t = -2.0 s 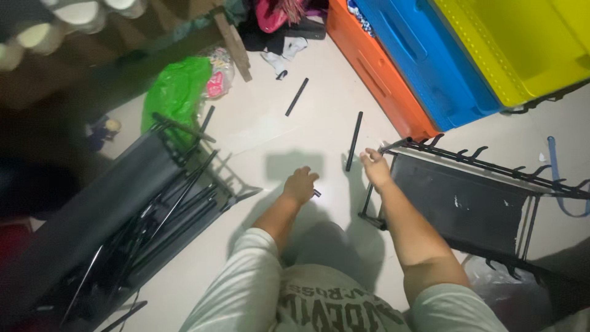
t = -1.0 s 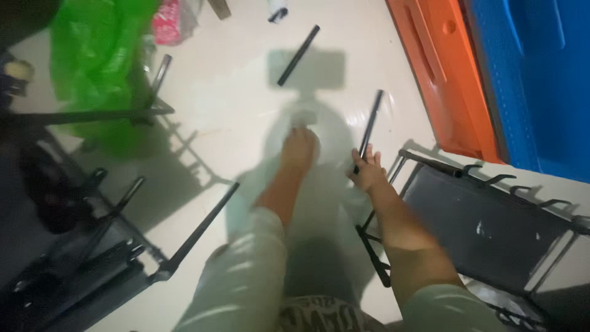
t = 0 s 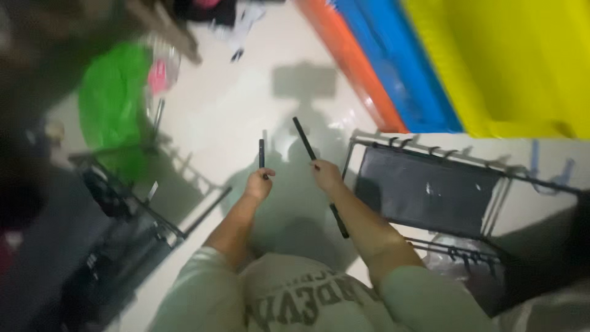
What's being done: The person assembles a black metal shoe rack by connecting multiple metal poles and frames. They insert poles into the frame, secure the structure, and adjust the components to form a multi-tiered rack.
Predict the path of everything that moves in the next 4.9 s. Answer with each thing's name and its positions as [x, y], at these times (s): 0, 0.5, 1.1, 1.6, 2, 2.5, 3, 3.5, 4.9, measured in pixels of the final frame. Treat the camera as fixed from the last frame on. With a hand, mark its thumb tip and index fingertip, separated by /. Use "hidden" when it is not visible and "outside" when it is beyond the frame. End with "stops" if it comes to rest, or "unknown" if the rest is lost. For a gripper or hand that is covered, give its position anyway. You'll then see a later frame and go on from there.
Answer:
black metal pole: [306, 142] [314, 134] [196, 152] [134, 167] outside hidden hidden hidden hidden
black metal pole: [262, 158] [271, 131] [93, 136] [67, 143] outside hidden hidden hidden hidden
left hand: [267, 179]/[274, 175] [291, 155]/[293, 160] [114, 204]/[114, 178] [90, 211]/[93, 191] outside unknown
right hand: [313, 174]/[314, 169] [311, 175]/[313, 166] [203, 212]/[210, 214] [153, 235]/[152, 220] outside unknown

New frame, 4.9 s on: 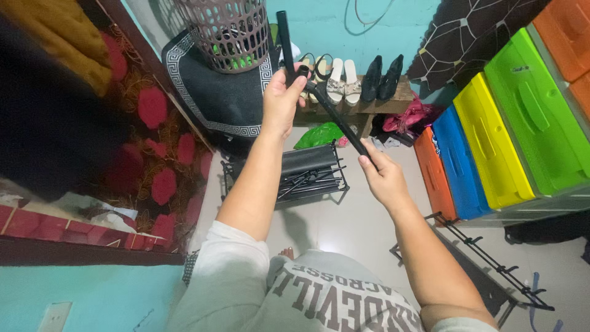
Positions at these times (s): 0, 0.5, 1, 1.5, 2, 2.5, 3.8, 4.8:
black metal pole: [341, 123] [340, 127] [347, 126] [390, 125] [396, 110] [404, 111] [391, 105] [377, 133]
black metal pole: [287, 53] [287, 61] [313, 71] [322, 96] [340, 92] [345, 97] [335, 86] [353, 141]
small black plastic connector: [311, 87] [309, 91] [329, 96] [385, 66] [381, 74] [384, 77] [367, 66] [402, 123]
left hand: [302, 77]/[301, 65] [308, 85]/[308, 73] [326, 97]/[324, 84] [324, 112]/[327, 97] [326, 110]/[329, 91] [324, 113]/[330, 98] [322, 100]/[325, 89] [359, 150]/[350, 148]
right hand: [361, 159]/[363, 141] [363, 160]/[365, 144] [363, 161]/[356, 158] [385, 149]/[389, 132] [400, 134]/[403, 111] [413, 132]/[410, 111] [409, 129]/[399, 117] [393, 124]/[391, 124]

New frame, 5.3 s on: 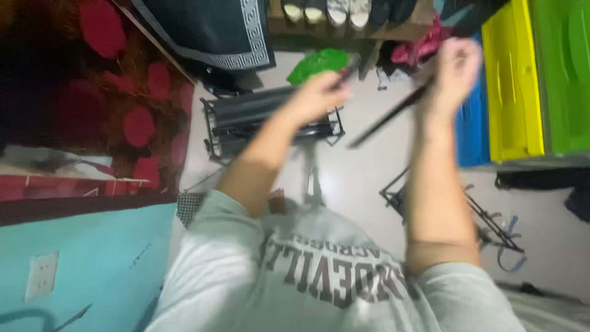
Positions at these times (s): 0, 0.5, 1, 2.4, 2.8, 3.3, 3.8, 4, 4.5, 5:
black metal pole: [392, 114] [295, 84] [261, 40] outside [271, 38] [281, 106] [284, 120] [283, 121] [276, 121] [276, 119]
black metal pole: [342, 77] [288, 81] [255, 40] outside [268, 36] [280, 104] [282, 118] [281, 117] [275, 118] [276, 117]
small black plastic connector: [392, 73] [368, 70] [352, 68] [332, 95] [334, 93] [348, 125] [336, 140] [331, 142] [330, 149] [327, 151]
black fabric shelf panel: [258, 107] [258, 107] [258, 107] [258, 107] [258, 107] [258, 107] [258, 107] [258, 107] [258, 107] [288, 89]
left hand: [348, 96]/[345, 90] [296, 93]/[290, 89] [263, 62]/[261, 56] outside [257, 48]/[259, 44] [270, 114]/[273, 107] [274, 123]/[274, 119] [278, 129]/[274, 121] [273, 121]/[273, 116] [269, 118]/[273, 113]
right hand: [451, 46]/[454, 50] [477, 3]/[464, 16] [354, 52]/[353, 56] [330, 79]/[330, 80] [332, 82]/[332, 78] [345, 115]/[346, 111] [333, 132]/[333, 131] [329, 135]/[329, 133] [328, 141]/[328, 139] [325, 143]/[324, 142]

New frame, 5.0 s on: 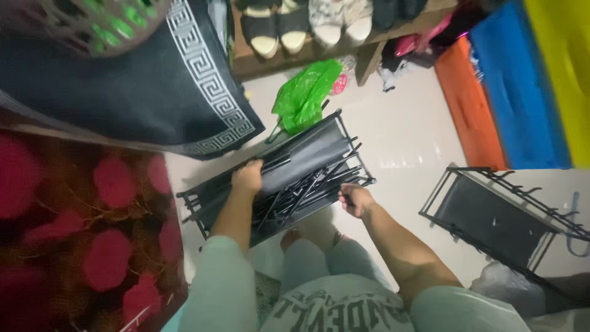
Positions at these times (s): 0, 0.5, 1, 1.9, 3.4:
black metal pole: [265, 170] [269, 167] [411, 158] [301, 209] hidden
black metal pole: [263, 166] [267, 162] [403, 147] [286, 209] hidden
small black plastic connector: [348, 199] [359, 205] [373, 197] hidden [407, 262]
black fabric shelf panel: [272, 166] [331, 215] hidden hidden hidden
left hand: [254, 171]/[258, 160] [253, 187]/[261, 164] [340, 244]/[368, 166] [334, 269]/[321, 227] [200, 329]/[154, 292]
right hand: [343, 187]/[341, 185] [352, 196]/[354, 189] [369, 178]/[364, 175] [384, 222]/[318, 217] [390, 236]/[380, 231]

